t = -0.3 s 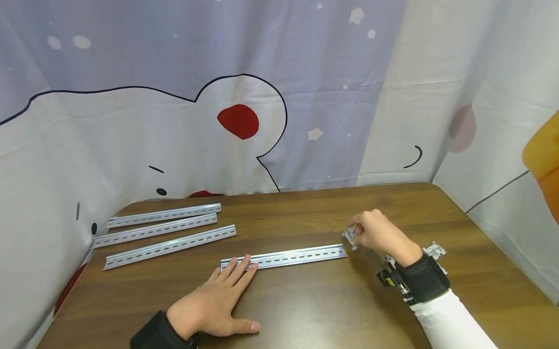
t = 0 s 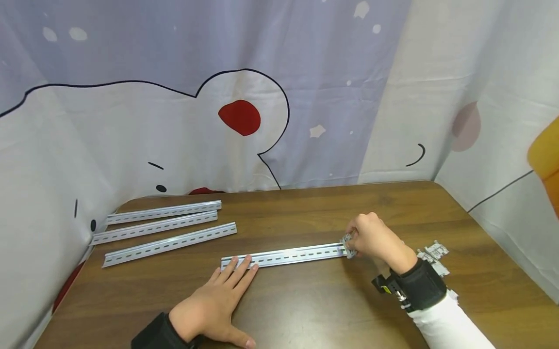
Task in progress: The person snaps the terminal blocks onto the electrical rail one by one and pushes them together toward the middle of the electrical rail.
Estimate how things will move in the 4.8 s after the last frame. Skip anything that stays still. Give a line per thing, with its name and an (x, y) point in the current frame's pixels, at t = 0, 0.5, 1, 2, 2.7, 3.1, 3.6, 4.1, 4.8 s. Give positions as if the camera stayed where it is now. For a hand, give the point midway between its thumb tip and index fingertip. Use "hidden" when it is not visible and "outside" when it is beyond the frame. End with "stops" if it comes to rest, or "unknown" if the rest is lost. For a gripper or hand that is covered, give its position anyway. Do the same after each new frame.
gray terminal block: (348, 246) (342, 246) (343, 248) (313, 251) (282, 254) (276, 254) stops
right hand: (342, 239) (341, 237) (338, 240) (310, 244) (278, 247) (273, 247) (269, 246) (285, 231) (332, 206)

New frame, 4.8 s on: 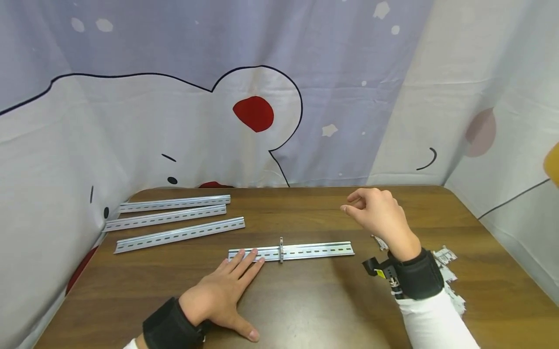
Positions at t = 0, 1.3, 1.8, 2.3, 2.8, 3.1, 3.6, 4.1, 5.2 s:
gray terminal block: (381, 241) (379, 238) (376, 234) (375, 233) (365, 232) (357, 234) (350, 240) (349, 245) (347, 245)
right hand: (341, 205) (377, 240) (373, 233) (369, 229) (360, 226) (353, 226) (345, 234) (347, 234) (343, 226)

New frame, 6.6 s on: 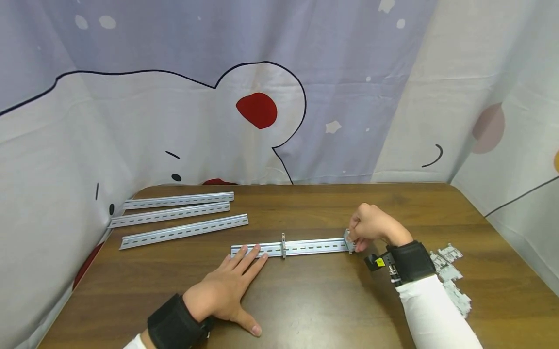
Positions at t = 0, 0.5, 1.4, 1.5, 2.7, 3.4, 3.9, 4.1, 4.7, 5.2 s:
gray terminal block: (349, 241) (346, 242) (339, 241) (335, 241) (299, 245) (287, 245) stops
right hand: (345, 238) (342, 238) (337, 240) (334, 240) (297, 243) (285, 244) (284, 245) (284, 245) (285, 243) (302, 227)

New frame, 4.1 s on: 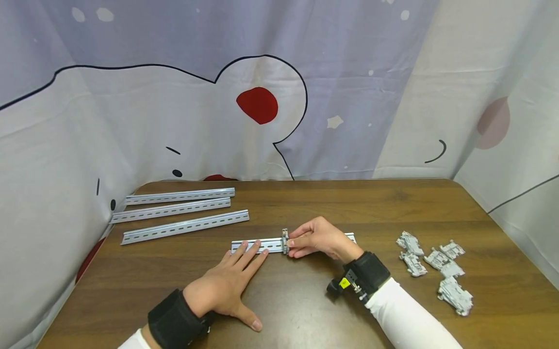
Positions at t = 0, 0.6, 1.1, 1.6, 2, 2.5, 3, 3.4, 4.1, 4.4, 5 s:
gray terminal block: (410, 242) (410, 242) (410, 242) (410, 242) (410, 242) (410, 242) (408, 241) (411, 237) (388, 228) (377, 229) (360, 236)
right hand: (284, 241) (286, 240) (302, 223) (356, 202) (391, 203) (412, 236) (407, 241) (407, 236) (382, 222) (371, 223) (355, 231)

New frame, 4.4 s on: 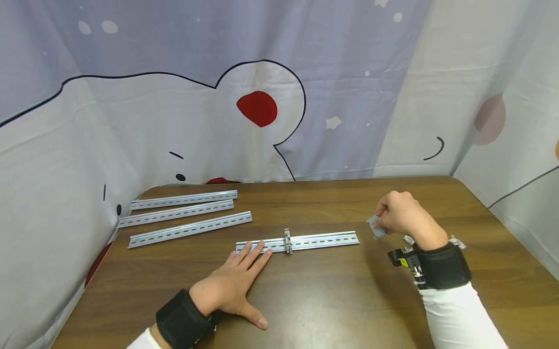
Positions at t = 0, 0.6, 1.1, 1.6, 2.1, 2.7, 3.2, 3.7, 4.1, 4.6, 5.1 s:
gray terminal block: (376, 226) (360, 233) (355, 235) (353, 236) (351, 235) (348, 233) (341, 234) (330, 235) (319, 236) (305, 237) (300, 237)
right hand: (371, 221) (355, 229) (355, 228) (353, 227) (352, 227) (346, 231) (340, 234) (330, 235) (318, 235) (305, 236) (299, 237)

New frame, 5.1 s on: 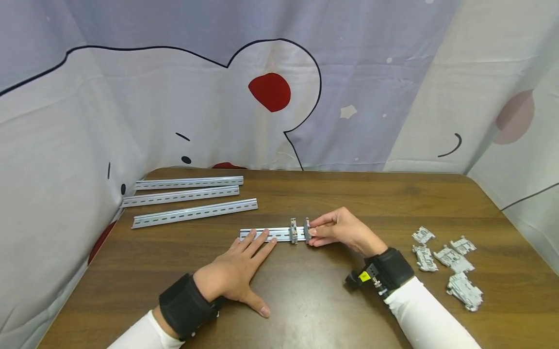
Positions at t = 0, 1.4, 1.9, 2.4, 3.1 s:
right hand: (305, 229) (338, 217) (358, 224) (357, 227) unknown

